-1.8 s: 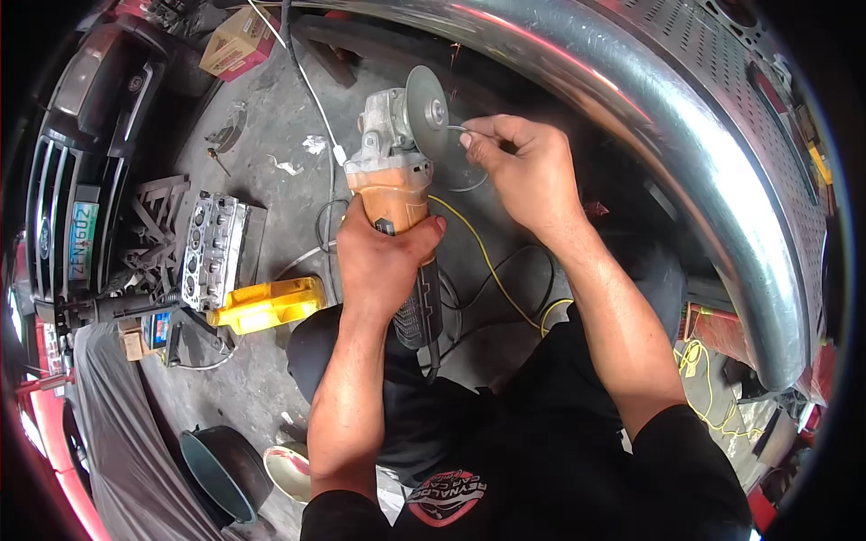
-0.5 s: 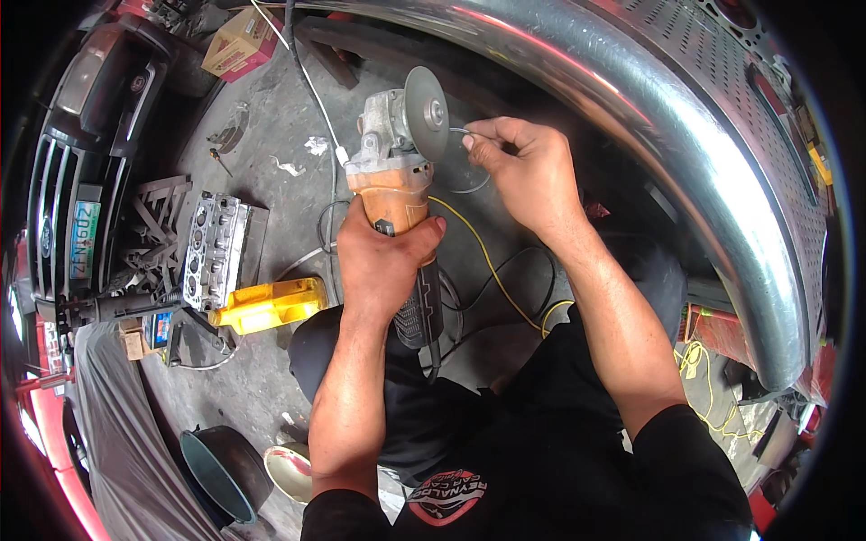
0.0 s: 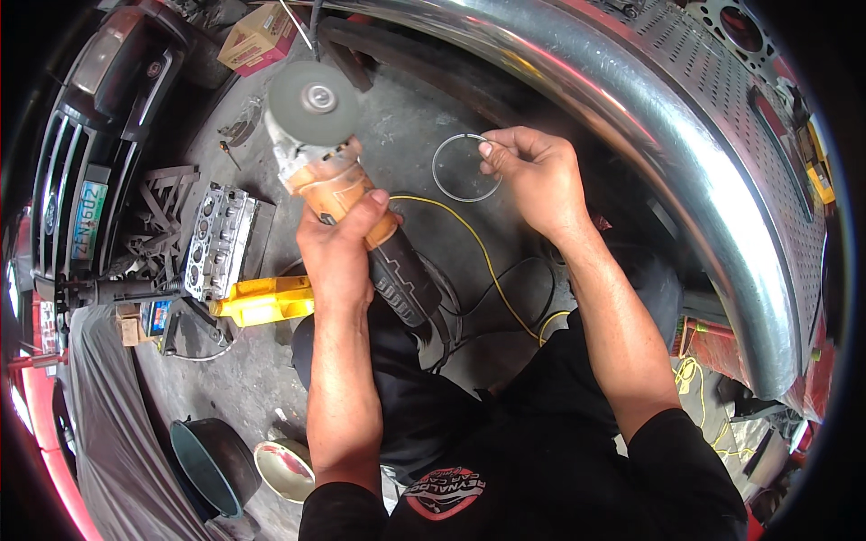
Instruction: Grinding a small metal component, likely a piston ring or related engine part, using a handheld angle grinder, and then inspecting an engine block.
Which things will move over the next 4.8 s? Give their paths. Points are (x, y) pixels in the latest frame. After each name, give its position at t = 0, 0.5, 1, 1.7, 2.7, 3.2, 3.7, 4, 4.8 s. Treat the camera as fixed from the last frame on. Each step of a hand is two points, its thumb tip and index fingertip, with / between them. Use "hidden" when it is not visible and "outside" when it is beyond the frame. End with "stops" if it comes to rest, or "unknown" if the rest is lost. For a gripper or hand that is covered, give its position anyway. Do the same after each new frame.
orange and black angle grinder: (349, 203) (276, 225) (304, 229) (411, 233) (439, 195) (438, 199) (435, 211) stops
thin metal piston ring: (467, 166) hidden hidden hidden (452, 194) (447, 183) (430, 212) (438, 197) (444, 196)
left hand: (379, 189)/(363, 178) (278, 189)/(291, 186) (288, 201)/(308, 191) (431, 232)/(428, 232) (427, 204)/(406, 201) (468, 207)/(410, 144) (397, 186)/(403, 176) (460, 229)/(411, 152) (458, 223)/(421, 149)
right hand: (487, 148)/(483, 144) (437, 245)/(427, 220) (411, 283)/(405, 255) (426, 299)/(448, 289) (468, 184)/(454, 164) (494, 164)/(473, 148) (454, 190)/(435, 180) (461, 186)/(441, 175) (468, 183)/(445, 168)

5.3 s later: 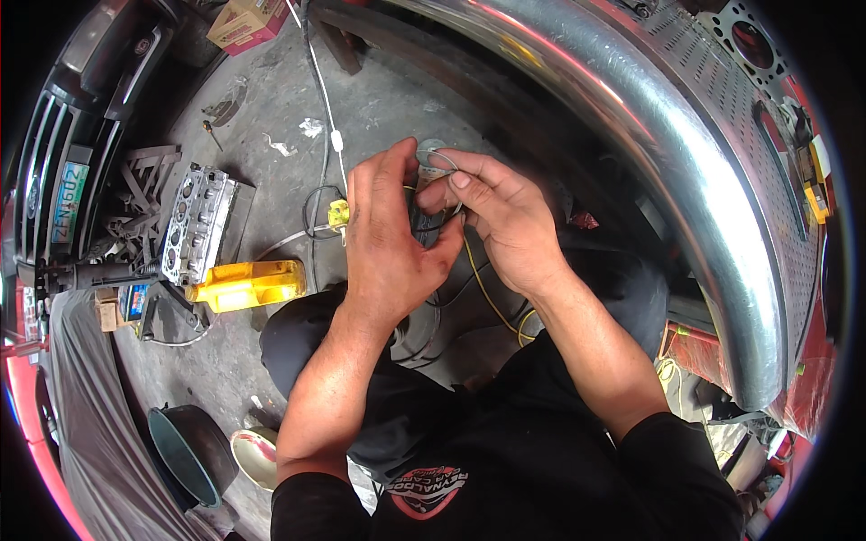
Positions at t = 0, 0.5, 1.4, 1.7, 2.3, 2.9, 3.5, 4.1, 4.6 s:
thin metal piston ring: (433, 185) (435, 184) (435, 186) (434, 188) (429, 197) (723, 177) hidden hidden hidden
left hand: (444, 215)/(413, 138) (445, 215)/(414, 139) (447, 219)/(413, 142) (446, 219)/(412, 142) (450, 230)/(416, 145) (664, 217)/(666, 222) unknown
right hand: (458, 174)/(433, 159) (457, 175)/(432, 160) (457, 176)/(433, 160) (456, 177)/(432, 161) (459, 168)/(441, 172) (713, 305)/(743, 264) unknown

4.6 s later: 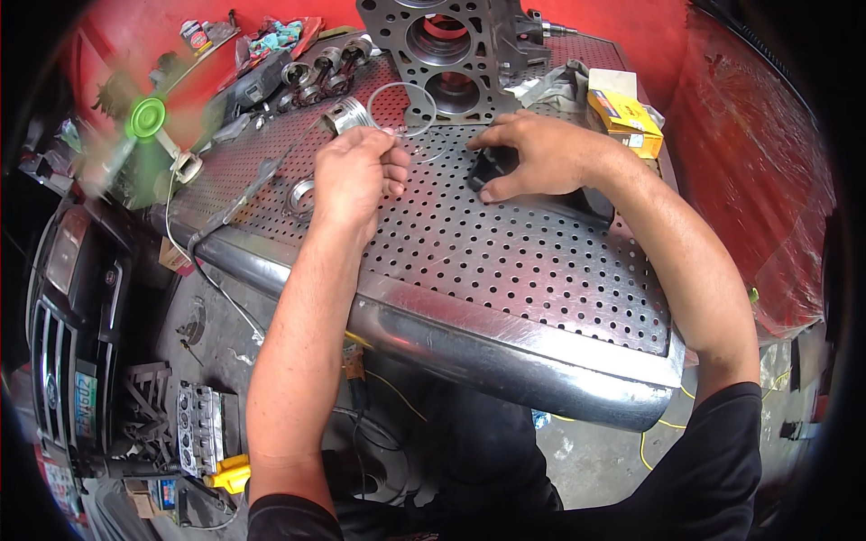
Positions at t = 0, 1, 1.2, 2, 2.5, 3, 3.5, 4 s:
piston with connecting rod: (332, 142) (332, 142) (334, 149) (446, 126) (447, 123) (453, 113) (449, 114) (314, 143)
left hand: (385, 129)/(392, 136) (349, 125)/(310, 117) (337, 169)/(312, 167) (440, 149)/(427, 150) (438, 144)/(422, 141) (445, 127)/(426, 128) (438, 124)/(422, 120) (316, 166)/(304, 174)
right hand: (489, 199)/(482, 141) (478, 144)/(475, 116) (474, 142)/(472, 115) (480, 113)/(494, 119) (469, 118)/(482, 103) (478, 115)/(490, 117) (484, 112)/(489, 107) (513, 196)/(528, 118)

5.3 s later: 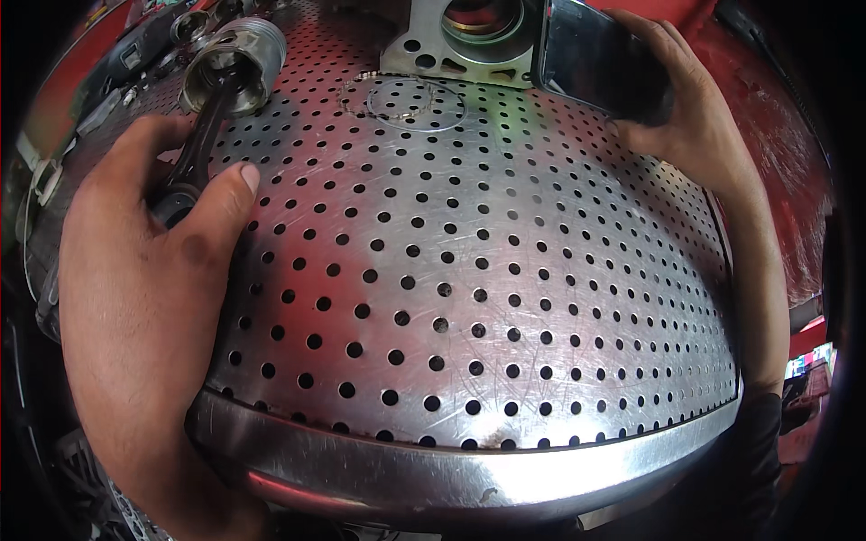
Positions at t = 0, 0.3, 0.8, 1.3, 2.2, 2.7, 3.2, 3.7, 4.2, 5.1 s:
black smartphone: (604, 62) (601, 74) (667, 79) (667, 100) (567, 46) (607, 50) (716, 78) (694, 109) (594, 83) (606, 71)
left hand: (227, 168)/(185, 142) (222, 175)/(185, 130) (214, 182)/(171, 126) (217, 180)/(165, 128) (217, 189)/(166, 110) (220, 173)/(165, 110) unknown
right hand: (631, 126)/(618, 13) (613, 145)/(611, 30) (625, 133)/(635, 39) (631, 150)/(637, 51) (608, 103)/(604, 8) (630, 108)/(625, 9) (657, 110)/(670, 48) (648, 104)/(658, 26) (642, 97)/(602, 8) (628, 109)/(611, 14)

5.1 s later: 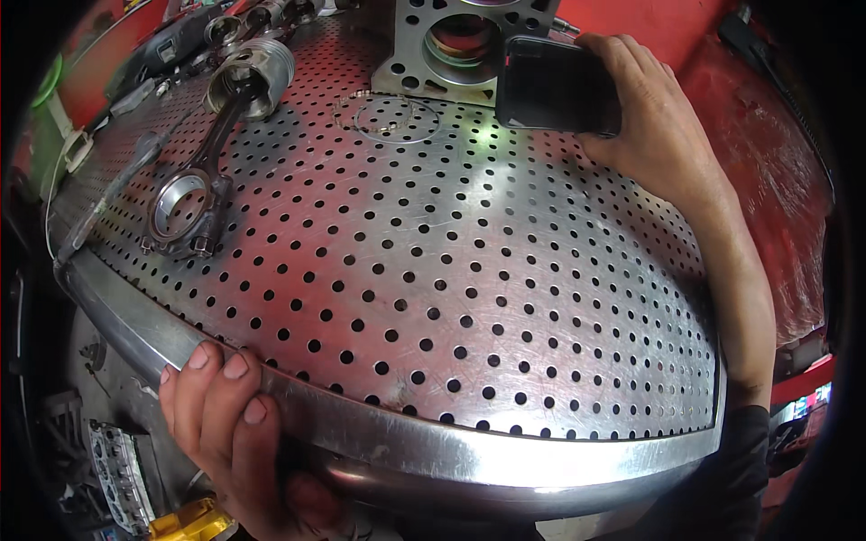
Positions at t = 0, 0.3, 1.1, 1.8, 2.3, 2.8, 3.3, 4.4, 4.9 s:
thin metal piston ring: hidden hidden hidden hidden hidden hidden (196, 530) (177, 508) (192, 499)
black smartphone: (559, 85) (557, 86) (550, 88) (608, 52) (593, 40) (583, 64) (586, 220) (557, 235) (557, 235)
left hand: (305, 489)/(246, 385) (310, 495)/(244, 392) (264, 462)/(215, 408) (372, 167)/(368, 93) (433, 98)/(459, 65) (440, 76)/(444, 64) (127, 502)/(117, 465) (211, 519)/(135, 491) (221, 511)/(150, 483)
right hand: (609, 128)/(588, 34) (604, 126)/(583, 35) (597, 130)/(581, 40) (611, 108)/(632, 23) (606, 105)/(632, 20) (612, 133)/(614, 45) (616, 259)/(596, 149) (168, 494)/(164, 476) (181, 484)/(179, 469)

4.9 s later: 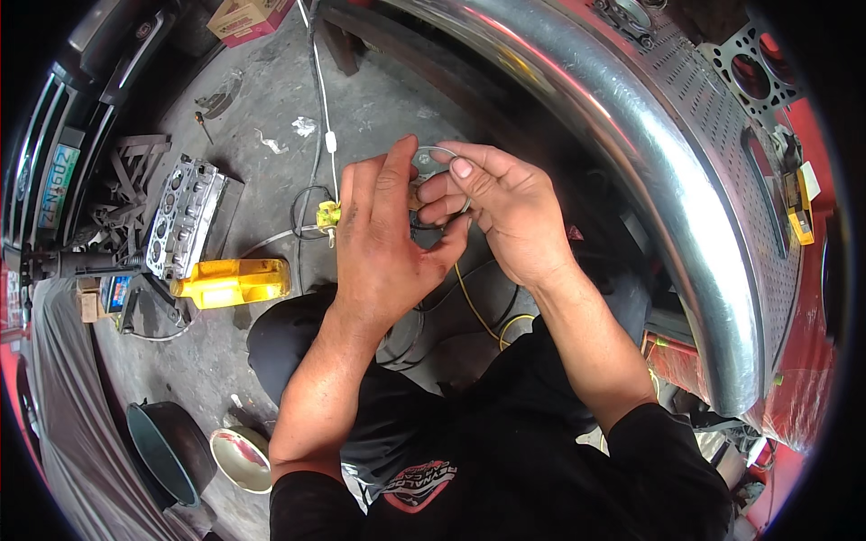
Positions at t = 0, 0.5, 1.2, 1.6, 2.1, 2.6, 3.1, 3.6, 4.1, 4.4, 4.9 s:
orange and black angle grinder: (419, 200) (419, 200) (419, 200) (419, 200) (415, 194) (412, 180) (328, 189) (279, 195) (289, 195) (260, 227) (323, 226)
thin metal piston ring: (438, 185) (439, 185) (441, 187) (463, 175) (488, 178) hidden hidden hidden hidden (432, 167) (398, 145)
right hand: (460, 158)/(435, 154) (461, 158)/(434, 154) (461, 159)/(436, 155) (487, 154)/(479, 149) (499, 170)/(490, 155) (435, 251)/(470, 224) (403, 291)/(404, 242) (406, 288)/(392, 246) (423, 267)/(413, 247) (444, 142)/(431, 128) (414, 120)/(414, 114)

